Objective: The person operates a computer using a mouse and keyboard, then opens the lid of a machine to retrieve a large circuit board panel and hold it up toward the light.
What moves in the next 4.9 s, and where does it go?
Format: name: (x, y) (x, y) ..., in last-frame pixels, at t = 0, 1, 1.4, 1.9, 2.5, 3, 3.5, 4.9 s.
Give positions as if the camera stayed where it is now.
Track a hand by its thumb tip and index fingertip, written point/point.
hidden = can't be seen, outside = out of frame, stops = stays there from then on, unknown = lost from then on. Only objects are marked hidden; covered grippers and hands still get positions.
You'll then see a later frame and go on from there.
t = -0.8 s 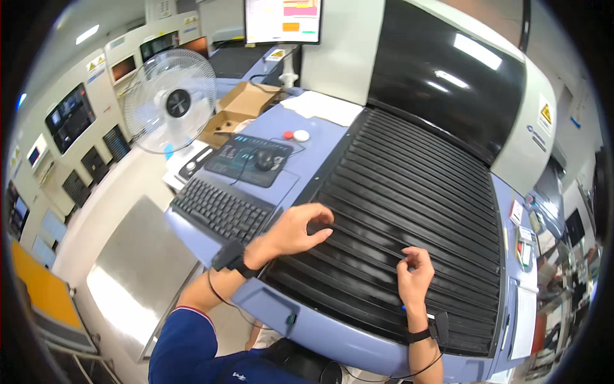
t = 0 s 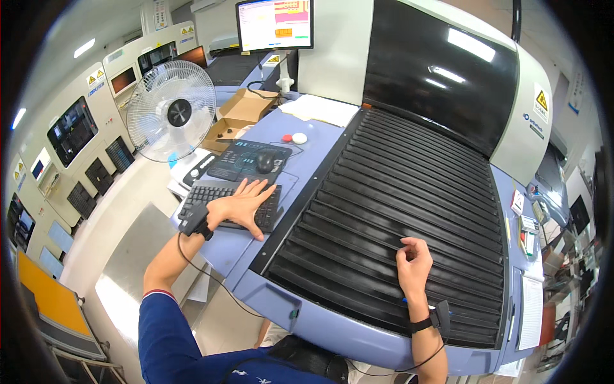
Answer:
large copper circuit board panel: hidden (409, 153) (409, 153) (416, 163) (405, 190) (398, 205) (389, 209) (387, 215)
left hand: (261, 243)/(275, 185) (329, 216)/(325, 207) (327, 221)/(325, 197) (308, 186)/(311, 168) (307, 214)/(336, 195) (287, 231)/(315, 213) (280, 232)/(308, 212) (264, 234)/(296, 213)
right hand: (402, 251)/(403, 241) (423, 248)/(422, 242) (412, 253)/(426, 236) (458, 223)/(458, 223) (444, 267)/(445, 250) (435, 288)/(439, 267) (432, 292)/(438, 270) (431, 314)/(455, 294)

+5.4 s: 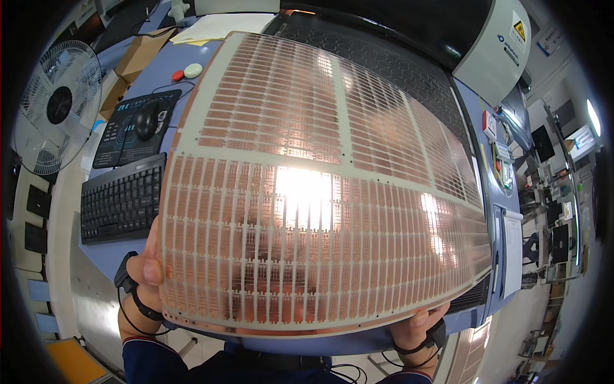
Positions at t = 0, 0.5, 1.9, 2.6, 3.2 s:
large copper circuit board panel: (328, 180) (333, 182) (339, 182) (340, 186) (342, 186)
left hand: (142, 276)/(191, 204) (143, 278)/(187, 201) (143, 272)/(192, 202) (148, 257)/(206, 209) (154, 254)/(210, 206)
right hand: (411, 318)/(435, 271) (402, 328)/(443, 280) unknown

